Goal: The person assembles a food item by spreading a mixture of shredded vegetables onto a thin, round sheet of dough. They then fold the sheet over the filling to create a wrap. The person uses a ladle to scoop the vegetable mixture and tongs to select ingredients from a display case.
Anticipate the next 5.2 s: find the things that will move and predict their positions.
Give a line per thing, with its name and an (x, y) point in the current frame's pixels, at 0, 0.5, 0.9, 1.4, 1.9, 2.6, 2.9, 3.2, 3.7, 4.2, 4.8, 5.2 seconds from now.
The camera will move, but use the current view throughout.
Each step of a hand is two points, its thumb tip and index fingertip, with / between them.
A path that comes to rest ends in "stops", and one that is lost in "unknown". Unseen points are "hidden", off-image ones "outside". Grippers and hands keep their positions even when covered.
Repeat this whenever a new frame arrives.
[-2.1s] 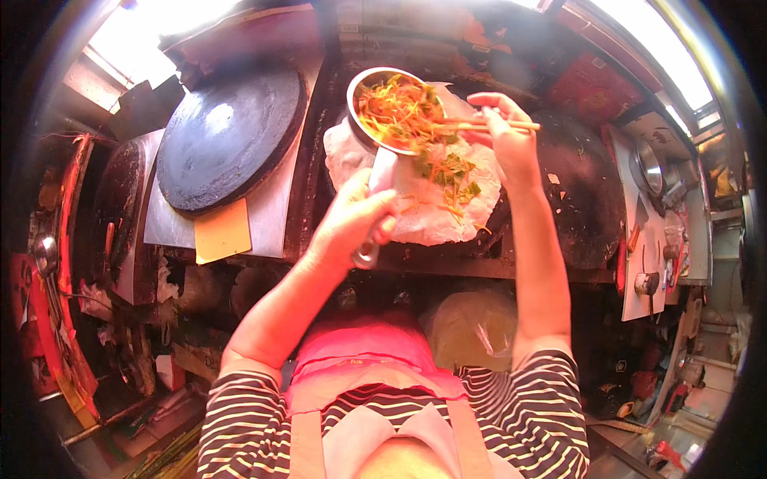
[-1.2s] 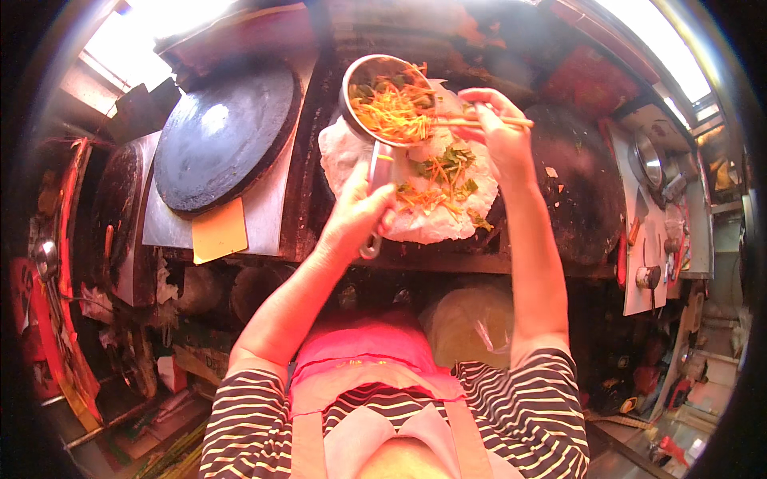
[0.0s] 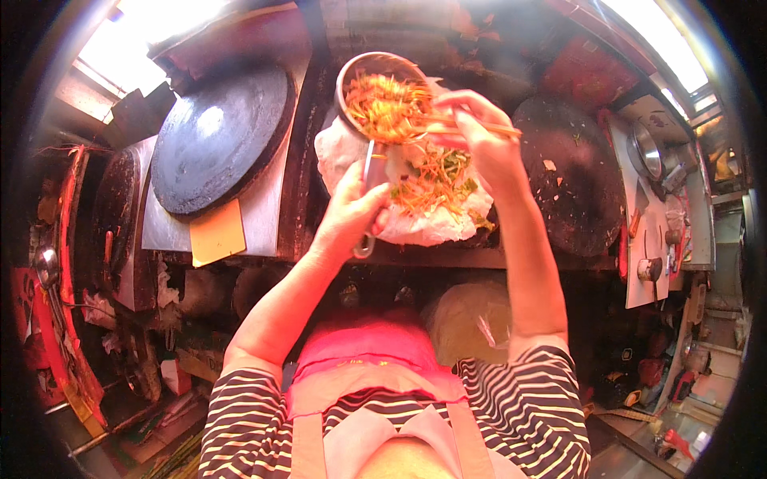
steel ladle pot with handle: (382, 104) (397, 116) (396, 111) (388, 110) (386, 117) (368, 107) (369, 108) (375, 110) (389, 121) (366, 109) (371, 115) (362, 111)
pair of wooden chopsticks: (465, 126) (473, 112) (460, 119) (490, 115) (465, 132) (466, 138) (468, 136) (463, 135) (471, 124) (468, 143) (468, 143) (475, 144)
shredded vegetable mixture: (387, 108) (402, 110) (402, 108) (394, 112) (392, 113) (377, 114) (380, 115) (384, 110) (402, 118) (381, 121) (386, 122) (378, 122)
left hand: (395, 188)/(393, 175) (398, 195)/(397, 182) (398, 192)/(396, 175) (387, 188)/(384, 179) (389, 209)/(391, 188) (380, 200)/(379, 178) (381, 200)/(381, 181) (388, 203)/(386, 186) (389, 212)/(388, 190) (381, 204)/(377, 181) stops
right hand: (457, 104)/(441, 97) (472, 97)/(458, 91) (459, 103)/(444, 96) (472, 101)/(456, 93) (456, 112)/(441, 108) (451, 113)/(437, 106) (458, 111)/(443, 104) (452, 111)/(438, 105) (464, 115)/(451, 107) (458, 119)/(443, 112) (454, 121)/(440, 115) (461, 123)/(446, 115)

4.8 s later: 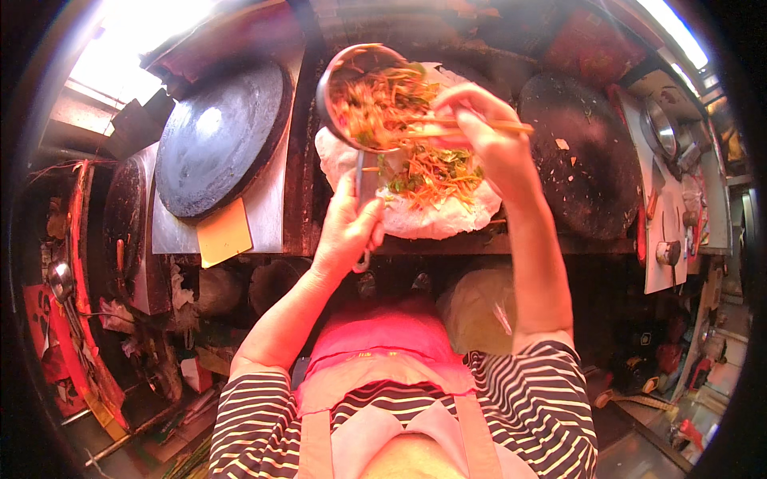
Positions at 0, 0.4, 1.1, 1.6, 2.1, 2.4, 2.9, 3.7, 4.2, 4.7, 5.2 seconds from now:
steel ladle pot with handle: (368, 102) (358, 99) (367, 101) (383, 111) (378, 112) (365, 104) (370, 107) (359, 92) (357, 89) (357, 90) (373, 103)
pair of wooden chopsticks: (472, 125) (480, 125) (481, 119) (456, 121) (475, 122) (476, 124) (461, 129) (483, 143) (510, 148) (500, 144) (495, 144)
shredded vegetable mixture: (383, 108) (375, 108) (387, 109) (391, 109) (391, 115) (393, 122) (386, 116) (412, 128) (413, 132) (416, 130) (419, 137)
left hand: (390, 202)/(386, 178) (387, 199)/(381, 175) (390, 202)/(387, 181) (396, 209)/(393, 182) (392, 210)/(389, 188) (383, 204)/(377, 177) (381, 203)/(373, 176) (370, 182)/(361, 159) (374, 166)/(366, 147) (377, 168)/(370, 159) (382, 198)/(373, 168)
right hand: (456, 101)/(440, 97) (463, 103)/(447, 96) (470, 102)/(456, 97) (457, 104)/(445, 101) (463, 112)/(449, 103) (464, 112)/(451, 104) (456, 112)/(444, 105) (487, 129)/(475, 121) (496, 122)/(488, 112) stops

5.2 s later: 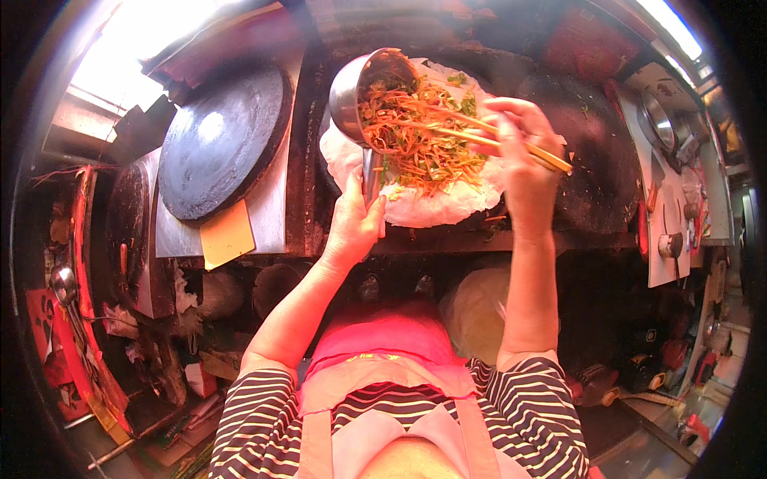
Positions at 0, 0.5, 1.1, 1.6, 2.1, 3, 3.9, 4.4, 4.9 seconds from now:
steel ladle pot with handle: (372, 103) (353, 100) (334, 114) (334, 113) (334, 111) (328, 113) (310, 116) (300, 117) (296, 123)
pair of wooden chopsticks: (491, 138) (483, 163) (500, 124) (532, 187) (513, 232) (531, 140) (459, 123) (445, 133) (459, 198)
left hand: (383, 196)/(373, 167) (362, 194)/(352, 163) (351, 204)/(340, 180) (353, 204)/(340, 179) (353, 202)/(345, 180) (353, 199)/(342, 178) (338, 200)/(324, 175) (332, 201)/(316, 178) (326, 210)/(312, 189)
right hand: (492, 119)/(482, 109) (483, 155)/(481, 146) (503, 111)/(497, 105) (546, 178)/(538, 172) (532, 223)/(526, 220) (541, 124)/(530, 124) (453, 114)/(442, 113) (436, 126)/(427, 124) (475, 197)/(468, 194)

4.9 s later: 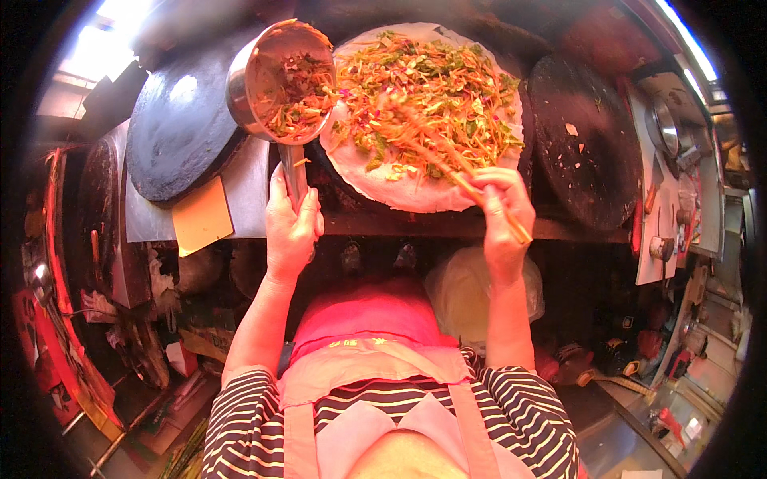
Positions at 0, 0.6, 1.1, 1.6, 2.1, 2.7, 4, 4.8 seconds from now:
steel ladle pot with handle: (282, 86) (294, 88) (298, 88) (306, 84) (306, 80) (337, 39) (263, 86) (295, 53)
pair of wooden chopsticks: (470, 186) (498, 220) (540, 201) (523, 100) (547, 181) (448, 100) (446, 108) (461, 159)
left hand: (315, 189)/(298, 163) (319, 200)/(311, 181) (321, 205)/(304, 169) (331, 200)/(317, 171) (332, 194)/(312, 159) (351, 142)/(338, 110) (294, 192)/(281, 165) (314, 168)/(299, 138)
right hand: (488, 187)/(481, 182) (521, 231)/(512, 225) (563, 212)/(554, 204) (531, 91)/(520, 88) (566, 183)/(558, 175) (444, 95)/(440, 92) (452, 96)/(444, 95) (478, 156)/(467, 154)

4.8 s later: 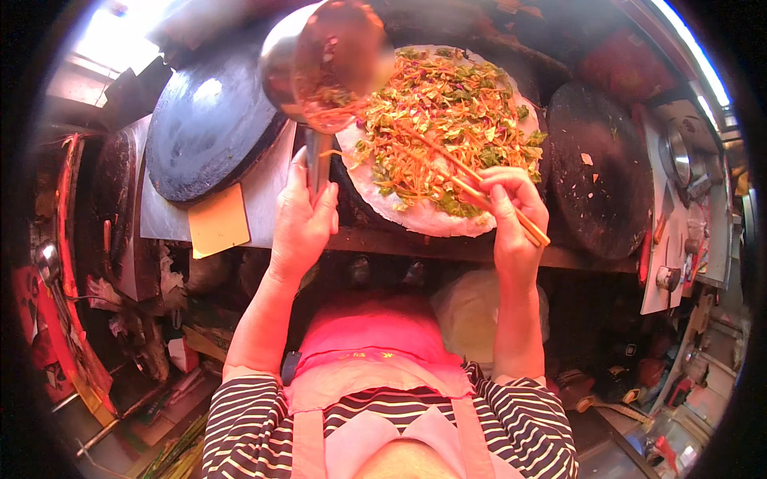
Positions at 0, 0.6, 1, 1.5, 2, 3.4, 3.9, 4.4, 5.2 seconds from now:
steel ladle pot with handle: (324, 69) (339, 75) (303, 75) (310, 98) (384, 107) (372, 89) (418, 63) (227, 96) (216, 138)
pair of wooden chopsticks: (479, 188) (487, 171) (479, 172) (462, 220) (478, 203) (501, 213) (508, 194) (521, 121) (522, 75)
shredded vegetable mixture: (448, 129) (443, 130) (442, 129) (444, 132) (469, 133) (460, 140) (460, 140) (440, 132) (453, 134)
left hand: (335, 186)/(322, 155) (338, 172)/(327, 139) (324, 187)/(309, 153) (329, 204)/(312, 170) (377, 229)/(364, 184) (368, 201)/(373, 171) (388, 178)/(377, 123) (248, 213)/(242, 174) (254, 256)/(237, 218)
right hand: (496, 187)/(486, 184) (495, 167)/(489, 163) (491, 173)/(485, 170) (476, 218)/(471, 215) (480, 202)/(479, 196) (561, 235)/(538, 229) (551, 208)/(538, 205) (538, 115)/(528, 115) (541, 71)/(530, 75)

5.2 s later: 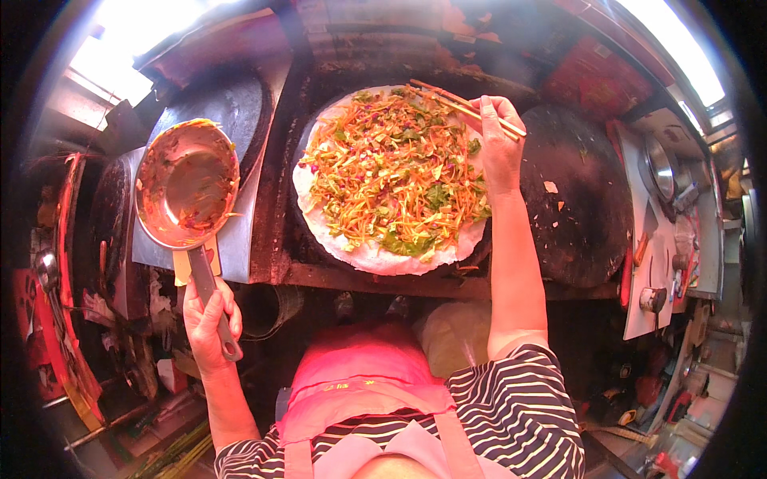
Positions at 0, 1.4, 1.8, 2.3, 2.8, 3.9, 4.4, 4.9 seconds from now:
steel ladle pot with handle: (187, 186) (369, 135) (280, 169) (109, 222) (98, 202) hidden hidden hidden
pair of wooden chopsticks: (467, 109) (488, 255) (369, 274) (123, 229) hidden hidden hidden hidden
thin round dough sheet: hidden hidden hidden hidden hidden (454, 335) (465, 351) (478, 402)
left hand: (216, 288)/(206, 255) (356, 244)/(353, 199) (286, 270)/(294, 235) (132, 271)/(136, 259) (106, 222)/(108, 221) (221, 349)/(226, 342) (290, 355)/(297, 351) (421, 397)/(440, 395)
right hand: (487, 102)/(476, 108) (514, 250)/(506, 256) (382, 279)/(387, 278) (205, 307)/(173, 281) (418, 400)/(422, 397) (468, 380)/(470, 382) (483, 386)/(482, 381) (484, 426)/(489, 420)

